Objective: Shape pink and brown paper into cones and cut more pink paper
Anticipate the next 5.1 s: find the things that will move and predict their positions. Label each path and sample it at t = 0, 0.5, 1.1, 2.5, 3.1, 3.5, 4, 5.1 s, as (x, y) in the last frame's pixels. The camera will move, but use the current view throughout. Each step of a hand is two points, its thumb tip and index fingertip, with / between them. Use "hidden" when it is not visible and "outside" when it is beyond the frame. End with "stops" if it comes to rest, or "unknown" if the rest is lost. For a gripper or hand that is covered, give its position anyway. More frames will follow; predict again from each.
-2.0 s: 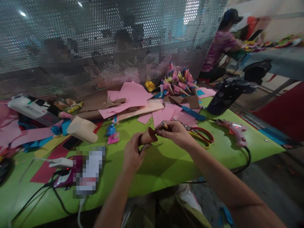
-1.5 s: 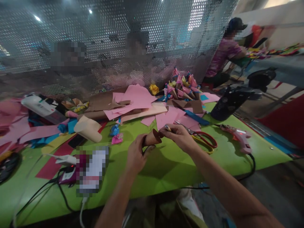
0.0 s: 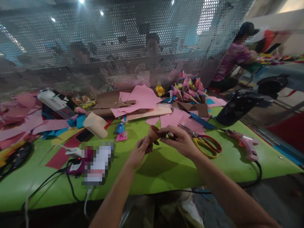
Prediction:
brown paper cone: (152, 135) (155, 135) (157, 134) (159, 130) (160, 131) (160, 129) (160, 129) (161, 133)
left hand: (149, 137)/(155, 146) (151, 136)/(157, 147) (151, 136)/(156, 146) (157, 137)/(159, 140) (159, 139)/(159, 144) (158, 139)/(159, 142) (157, 138)/(158, 142) (157, 142)/(157, 137)
right hand: (160, 139)/(158, 136) (159, 138)/(166, 141) (162, 134)/(166, 135) (161, 129)/(163, 124) (159, 134)/(156, 124) (156, 134)/(157, 125) (155, 134)/(157, 122) (154, 142)/(157, 130)

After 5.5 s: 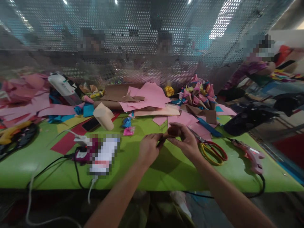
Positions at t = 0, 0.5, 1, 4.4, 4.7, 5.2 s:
brown paper cone: (170, 133) (170, 132) (161, 128) (172, 128) (158, 127) (153, 119)
left hand: (163, 140)/(165, 137) (162, 142)/(165, 135) (157, 137)/(158, 135) (162, 138)/(159, 131) (154, 130)/(151, 126) (154, 123)/(148, 116)
right hand: (167, 139)/(170, 126) (166, 138)/(169, 125) (169, 135)/(170, 123) (176, 125)/(177, 117) (182, 124)/(181, 117) (181, 124)/(180, 118)

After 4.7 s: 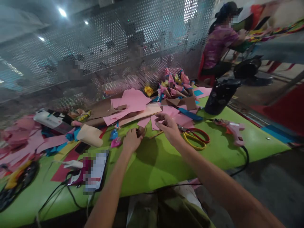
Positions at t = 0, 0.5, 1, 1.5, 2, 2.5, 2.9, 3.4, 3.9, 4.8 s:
brown paper cone: (141, 132) (130, 127) (129, 127) (139, 138) (139, 138) (139, 138) (140, 136) (112, 132) (117, 136) (126, 143)
brown paper scrap: (119, 108) (119, 108) (119, 108) (119, 108) (119, 108) (119, 108) (119, 108) (119, 108) (119, 108) (113, 113)
small bright pink clay packet: (116, 142) (116, 142) (116, 142) (120, 139) (123, 135) (125, 135) (122, 134) (118, 132) (114, 131) (114, 131)
left hand: (141, 135)/(137, 132) (136, 130)/(129, 124) (136, 129)/(130, 123) (123, 139)/(120, 134) (126, 137)/(126, 130) (129, 135)/(128, 129) (139, 140)/(139, 135) (116, 133)/(110, 132) (128, 133)/(125, 124) (152, 144)/(151, 142)
right hand: (156, 124)/(156, 117) (155, 124)/(155, 118) (154, 128)/(156, 121) (155, 127)/(156, 120) (154, 127)/(155, 120) (154, 127)/(155, 120) (155, 126)/(156, 119) (152, 127)/(152, 122) (149, 107)/(145, 104) (122, 114)/(122, 109)

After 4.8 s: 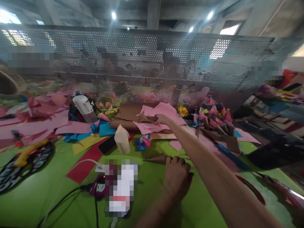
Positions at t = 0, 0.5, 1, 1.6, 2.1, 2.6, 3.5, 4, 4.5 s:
brown paper cone: (157, 158) (157, 158) (143, 155) stops
pink paper sheet: (165, 115) (163, 117) (161, 114) (188, 166) (182, 191) (184, 207) (186, 212) (187, 208) (189, 213)
brown paper scrap: (147, 118) (122, 121) stops
thin wooden stick: (197, 167) (197, 167) (197, 167) (209, 163) (219, 160) hidden hidden hidden hidden
left hand: (194, 175)/(189, 170) (191, 176)/(187, 170) (169, 158)/(166, 151) (172, 148)/(157, 127) (166, 213)/(185, 198) outside/(181, 213) outside/(181, 216) outside/(175, 211) outside/(178, 223)
right hand: (152, 123)/(152, 117) (154, 131)/(150, 123) (166, 116)/(164, 119) (249, 193)/(219, 184) (219, 182)/(207, 167) (204, 163)/(199, 161) (188, 157)/(182, 151) (236, 222)/(209, 199) outside/(218, 226)

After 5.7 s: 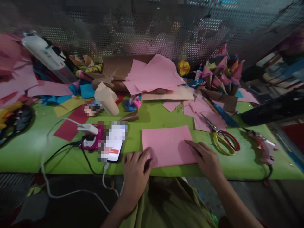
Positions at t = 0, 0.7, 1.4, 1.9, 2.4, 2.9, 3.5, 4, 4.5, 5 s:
pink paper sheet: (169, 146) (169, 137) (170, 129) (170, 139) (172, 145) (178, 149) (176, 148) (180, 135) stops
blue utility knife: (223, 114) (223, 114) (223, 114) (223, 114) (223, 114) (223, 114) (223, 114) (223, 114) (223, 114) (221, 107)
left hand: (148, 159)/(150, 149) (146, 158)/(150, 150) (145, 158)/(149, 148) (147, 158)/(150, 150) (157, 167)/(169, 156) (160, 176)/(166, 157) (151, 170)/(162, 157) (159, 162)/(165, 144) (158, 155)/(168, 141) (166, 155)/(173, 141)
right hand: (191, 148)/(184, 142) (192, 149)/(183, 142) (193, 148)/(183, 139) (191, 148)/(184, 143) (190, 147)/(185, 142) (170, 181)/(168, 158) (189, 175)/(187, 159) (190, 160)/(189, 144) (191, 152)/(190, 139) (227, 117)/(226, 110)

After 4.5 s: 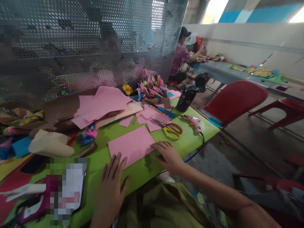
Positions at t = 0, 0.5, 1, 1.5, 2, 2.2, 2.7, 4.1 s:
blue utility knife: (165, 111) (163, 110) (176, 126) (178, 149) (177, 151) (176, 150) (173, 152) (182, 140)
left hand: (126, 176)/(127, 157) (136, 170)/(137, 154) (147, 156)/(147, 141) (147, 153)/(148, 140) unknown
right hand: (154, 155)/(150, 145) (169, 115)/(167, 111) (182, 131)/(175, 121) (185, 154)/(175, 145) (183, 155)/(173, 147) (183, 154)/(173, 147) (182, 155)/(171, 149) (187, 152)/(179, 141)

